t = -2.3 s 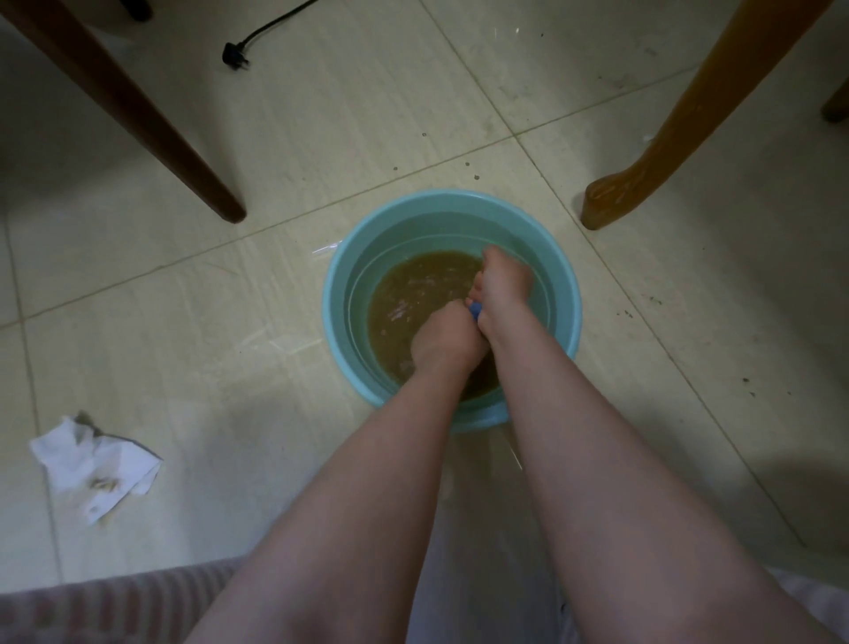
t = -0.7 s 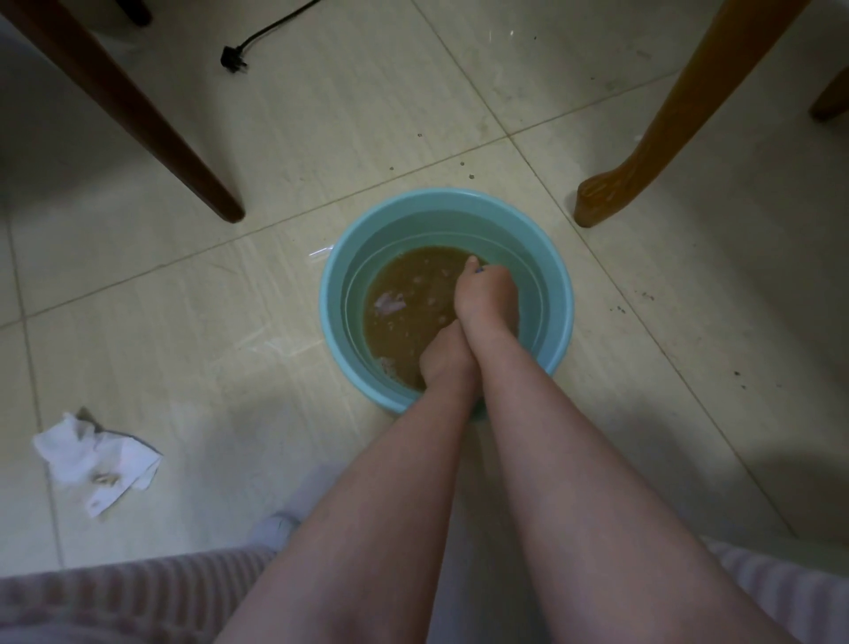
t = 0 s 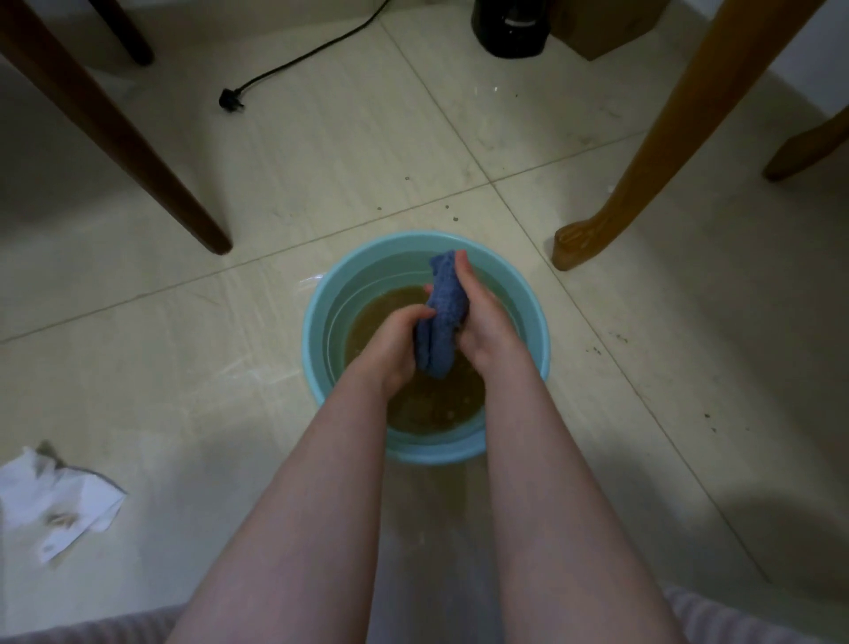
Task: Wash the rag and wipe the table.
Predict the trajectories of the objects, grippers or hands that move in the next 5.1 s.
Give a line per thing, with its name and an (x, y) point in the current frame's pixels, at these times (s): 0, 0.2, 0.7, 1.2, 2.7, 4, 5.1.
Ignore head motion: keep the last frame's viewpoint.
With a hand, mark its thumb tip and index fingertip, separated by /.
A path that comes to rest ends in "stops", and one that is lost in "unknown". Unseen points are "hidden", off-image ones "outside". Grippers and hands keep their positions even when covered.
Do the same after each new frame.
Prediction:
blue rag: (440, 315) (417, 283) (436, 298) (434, 287) hidden hidden hidden
left hand: (437, 316)/(454, 313) (431, 291)/(431, 289) (422, 268)/(406, 244) (383, 282)/(385, 273) unknown
right hand: (454, 253)/(433, 270) (432, 279)/(433, 278) (454, 275)/(427, 295) (446, 257)/(431, 262) unknown

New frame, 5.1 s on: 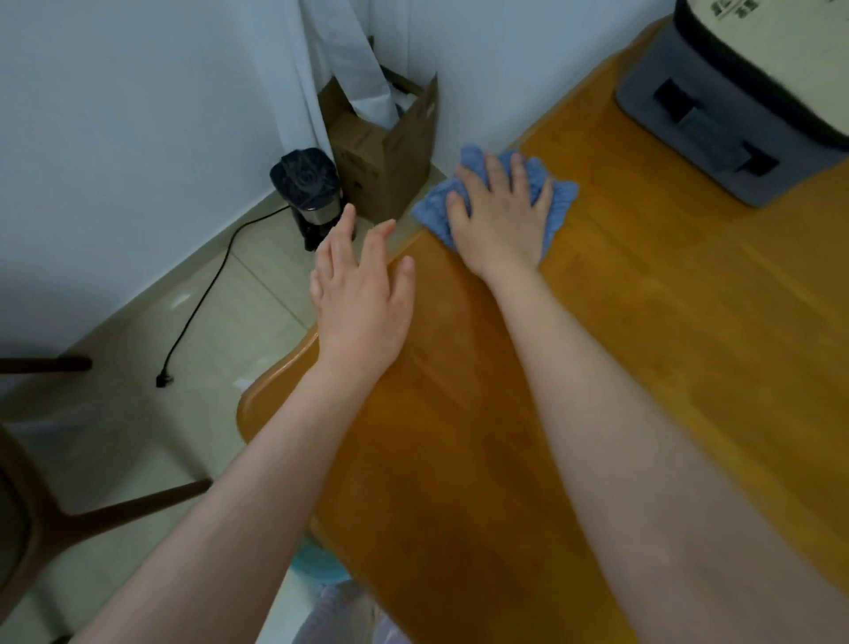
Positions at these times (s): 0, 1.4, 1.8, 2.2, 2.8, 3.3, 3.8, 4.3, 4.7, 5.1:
blue rag: (496, 202) (657, 281) (656, 203) (543, 297) (498, 584) (668, 488) (811, 281) (824, 258) (751, 395) outside
left hand: (404, 254)/(391, 216) (506, 386)/(517, 331) (531, 344)/(537, 294) (469, 403)/(483, 348) (431, 618)/(436, 527) (563, 571)/(568, 490) (668, 421)/(665, 353) (695, 409)/(703, 347) (675, 531)/(686, 461) outside/(607, 618)
right hand: (456, 189)/(464, 162) (612, 257)/(659, 227) (615, 188)/(652, 154) (494, 295)/(526, 246) (414, 603)/(447, 525) (616, 465)/(658, 417) (769, 255)/(806, 229) (782, 237)/(812, 208) (706, 376)/(740, 334) outside/(628, 571)

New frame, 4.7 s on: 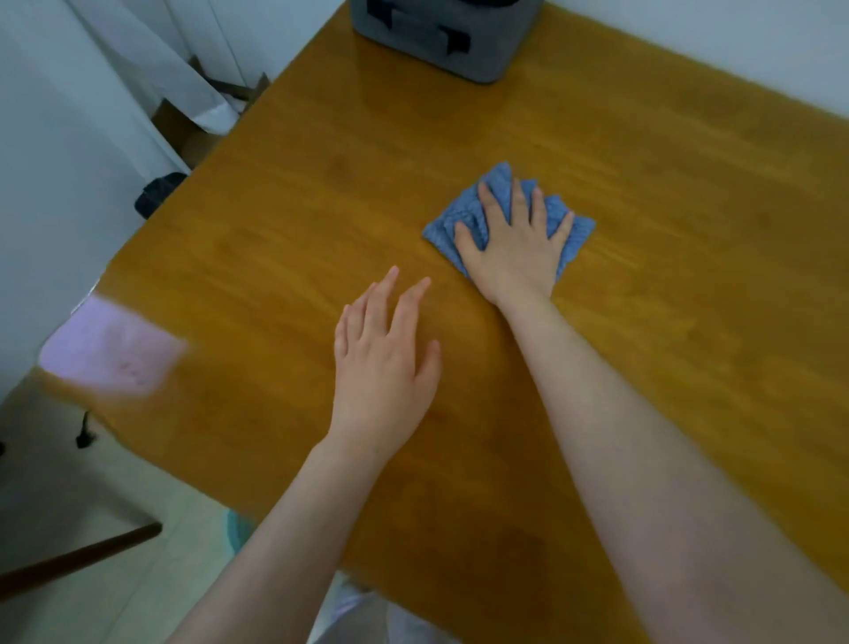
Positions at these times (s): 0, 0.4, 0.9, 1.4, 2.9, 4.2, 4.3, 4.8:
blue rag: (508, 228) (456, 446) (568, 519) (646, 353) (622, 61) (604, 465) (601, 507) (666, 601)
left hand: (432, 338)/(422, 277) (373, 476)/(371, 417) (417, 470)/(402, 394) (516, 369)/(490, 304) (546, 193)/(522, 138) (589, 477)/(555, 415) (591, 506)/(551, 439) (644, 554)/(606, 474)
right hand: (461, 221)/(487, 183) (384, 458)/(419, 392) (505, 506)/(543, 448) (593, 338)/(628, 297) (589, 57)/(599, 28) (556, 500)/(542, 431) (547, 553)/(534, 479) (615, 636)/(604, 546)

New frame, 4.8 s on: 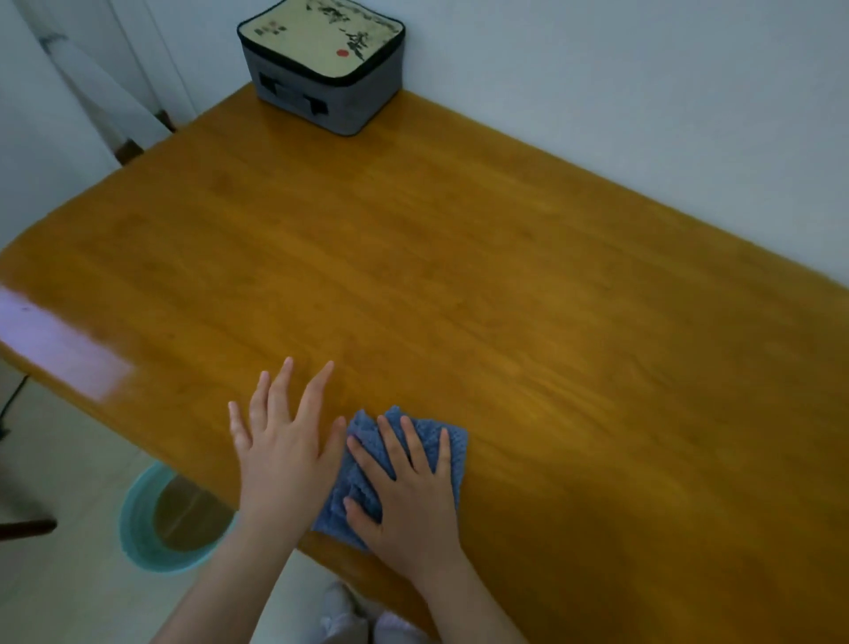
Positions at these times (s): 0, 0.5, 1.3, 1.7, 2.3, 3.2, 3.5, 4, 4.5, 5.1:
blue rag: (393, 477) (488, 346) (552, 203) (556, 195) (473, 323) (518, 550) (565, 471) (586, 342) (612, 252) (607, 251)
left hand: (343, 412)/(326, 360) (388, 370)/(367, 322) (493, 306)/(476, 267) (501, 312)/(484, 278) (449, 387)/(427, 348) (479, 485)/(457, 431) (511, 459)/(491, 405) (549, 388)/(532, 342) (577, 312)/(563, 271) (560, 344)/(547, 304)
right hand: (347, 497)/(354, 438) (451, 346)/(462, 309) (525, 200)/(536, 176) (526, 192)/(539, 170) (439, 333)/(443, 294) (471, 572)/(481, 503) (521, 480)/(534, 428) (552, 347)/(563, 310) (582, 245)/(596, 221) (579, 252)/(591, 223)

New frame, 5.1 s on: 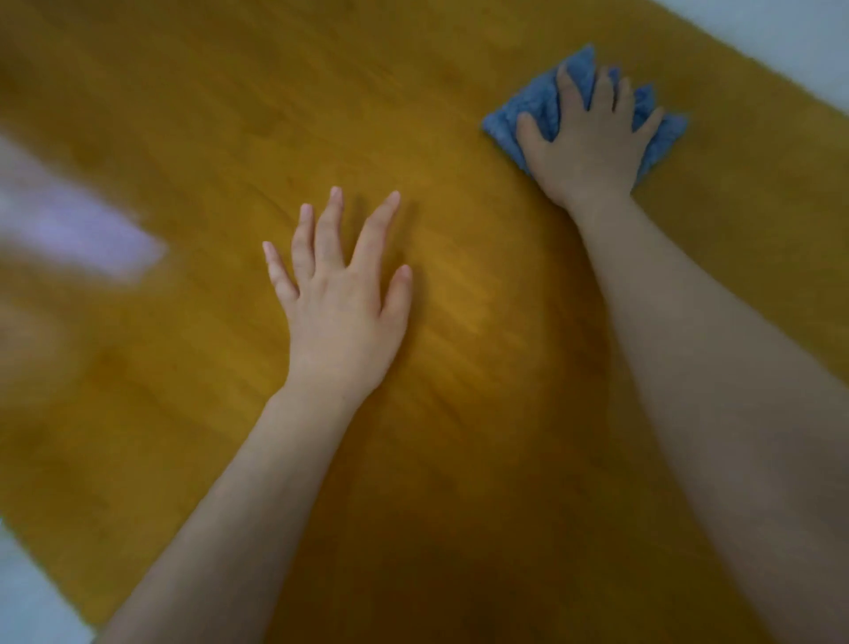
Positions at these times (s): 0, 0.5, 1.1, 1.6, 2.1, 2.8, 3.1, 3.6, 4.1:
blue rag: (584, 121) (343, 408) (284, 634) outside outside (585, 502) (605, 446) (644, 375) (756, 239)
left hand: (403, 261)/(391, 187) (252, 448)/(240, 367) (180, 625)/(167, 529) outside/(265, 601) outside outside/(362, 615) (463, 638)/(417, 558) (533, 580)/(497, 508) (621, 537)/(564, 453)
right hand: (527, 115)/(571, 68) (257, 440)/(292, 360) outside/(241, 562) outside outside/(441, 606) (517, 510)/(548, 427) (540, 465)/(558, 383) (586, 390)/(603, 316) (706, 246)/(714, 188)

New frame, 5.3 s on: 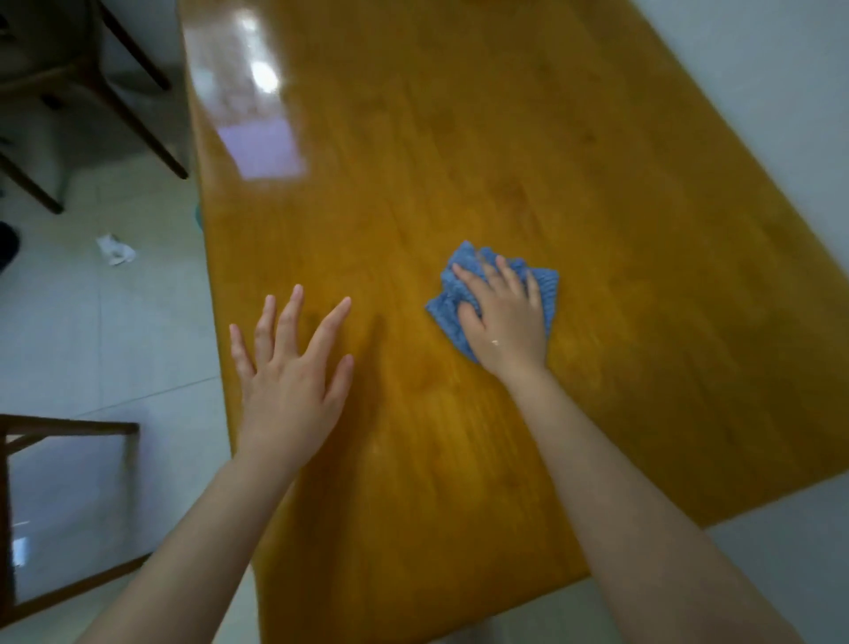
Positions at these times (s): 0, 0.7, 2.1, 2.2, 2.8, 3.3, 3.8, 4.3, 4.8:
blue rag: (494, 301) (299, 516) (810, 380) (837, 373) (818, 313) (584, 352) (381, 412) (311, 400) (251, 316)
left hand: (351, 351)/(343, 298) (247, 455)/(244, 399) (606, 406)/(594, 350) (618, 405)/(605, 347) (602, 389)/(592, 334) (485, 388)/(468, 332) (270, 434)/(261, 375) (215, 398)/(214, 345) (138, 291)/(136, 245)
right hand: (464, 303)/(457, 267) (232, 549)/(232, 488) (766, 377)/(778, 337) (794, 370)/(808, 331) (782, 303)/(799, 267) (549, 361)/(554, 311) (337, 421)/(356, 367) (246, 402)/(297, 353) (217, 313)/(229, 281)

